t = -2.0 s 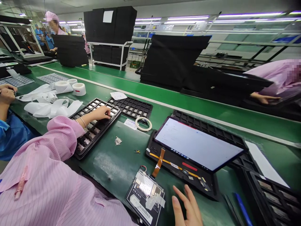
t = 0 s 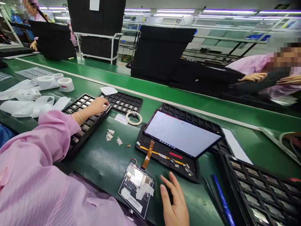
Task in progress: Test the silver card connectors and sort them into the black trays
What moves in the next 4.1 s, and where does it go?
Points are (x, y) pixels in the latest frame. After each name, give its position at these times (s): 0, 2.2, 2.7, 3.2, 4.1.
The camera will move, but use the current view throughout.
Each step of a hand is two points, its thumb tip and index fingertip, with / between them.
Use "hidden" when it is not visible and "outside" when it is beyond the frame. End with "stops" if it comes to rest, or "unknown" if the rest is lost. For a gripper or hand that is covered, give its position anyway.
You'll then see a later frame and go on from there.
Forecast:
right hand: (162, 186)/(160, 178) (156, 194)/(159, 183) (158, 196)/(161, 185) (161, 188)/(158, 180) (160, 188)/(157, 180)

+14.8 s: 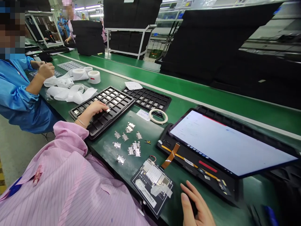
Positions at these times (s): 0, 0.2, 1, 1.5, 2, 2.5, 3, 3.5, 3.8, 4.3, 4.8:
silver card connector: hidden hidden hidden hidden hidden hidden (129, 161) (128, 159) (128, 157) (129, 157) (131, 154)
small black test card with gold tab: (148, 142) (148, 142) (148, 142) (148, 142) (148, 142) (148, 142) (148, 142) (148, 142) (148, 142) (148, 142) (154, 155)
silver card connector: hidden hidden (131, 127) (136, 125) (139, 122) stops
left hand: (109, 106)/(107, 109) (110, 106)/(106, 108) (137, 161)/(139, 145) (140, 145)/(138, 128) (137, 139)/(134, 123) (135, 141)/(136, 129) (124, 136)/(128, 127) (131, 164)/(132, 160) (130, 163)/(129, 155) (131, 162)/(129, 157) (138, 157)/(139, 154)
right hand: (183, 195)/(180, 187) (183, 195)/(180, 188) (184, 197)/(179, 189) (183, 198)/(178, 189) (184, 200)/(178, 191) (183, 198)/(178, 189) (183, 197)/(178, 189) (201, 217)/(193, 205) outside (175, 193)/(169, 184) (151, 144)/(147, 143)

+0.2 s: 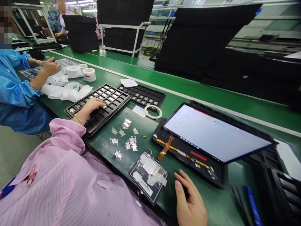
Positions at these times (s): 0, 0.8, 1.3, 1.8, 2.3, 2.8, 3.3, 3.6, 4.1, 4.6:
silver card connector: hidden hidden hidden hidden hidden (127, 154) (125, 153) (126, 151) (126, 151) (129, 147)
small black test card with gold tab: (144, 136) (144, 136) (144, 136) (144, 136) (144, 136) (144, 136) (144, 136) (144, 136) (144, 136) (150, 147)
silver card connector: hidden (127, 122) (133, 120) (135, 117) stops
left hand: (106, 102)/(103, 105) (134, 154)/(136, 139) (137, 139)/(134, 123) (133, 133)/(130, 118) (132, 136)/(133, 124) (121, 131)/(125, 122) (128, 157)/(129, 153) (128, 156)/(127, 149) (129, 155)/(126, 151) (135, 149)/(136, 147)
right hand: (177, 181)/(174, 175) (177, 182)/(173, 176) (177, 183)/(172, 176) (178, 185)/(172, 178) (177, 183)/(172, 177) (176, 183)/(172, 176) (192, 198)/(186, 189) (238, 220)/(229, 209) (169, 179)/(164, 172) (147, 137)/(143, 136)

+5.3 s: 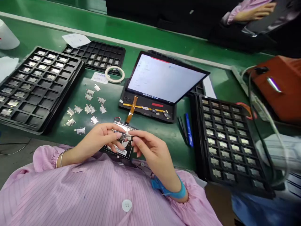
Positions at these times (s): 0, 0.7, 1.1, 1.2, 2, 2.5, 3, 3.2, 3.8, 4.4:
silver card connector: (124, 137) (143, 143) (143, 148) (142, 148) (141, 150) (138, 146) (141, 147) (140, 150) (139, 145) (141, 135)
small black test card with gold tab: (131, 137) (154, 147) (151, 150) (150, 150) (148, 151) (151, 151) (148, 150) (147, 151) hidden hidden
left hand: (123, 133)/(125, 132) (147, 140)/(147, 138) (144, 143)/(146, 142) (143, 144)/(146, 143) (142, 146)/(144, 143) (143, 148)/(144, 137) (142, 147)/(144, 139) (143, 149)/(144, 141) (138, 146)/(136, 140) (133, 141)/(136, 134)
right hand: (134, 138)/(129, 135) (157, 147)/(157, 146) (153, 148)/(153, 149) (153, 149)/(153, 150) (151, 151)/(151, 151) (154, 150)/(153, 150) (150, 151)/(150, 152) (149, 151)/(147, 152) (145, 145)/(142, 141) (145, 134)/(142, 131)

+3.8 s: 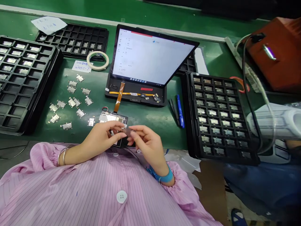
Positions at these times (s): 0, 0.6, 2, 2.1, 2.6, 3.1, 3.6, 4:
silver card connector: (127, 131) (130, 121) (130, 122) (130, 122) (130, 122) (130, 122) (133, 123) hidden
left hand: (125, 132)/(124, 127) (121, 128)/(124, 121) (120, 128)/(126, 123) (120, 128)/(125, 123) (120, 128)/(125, 122) (125, 129)/(128, 119) (130, 125)/(129, 123) (132, 125)/(130, 125)
right hand: (132, 131)/(130, 127) (133, 120)/(132, 118) (143, 88)/(153, 69) unknown

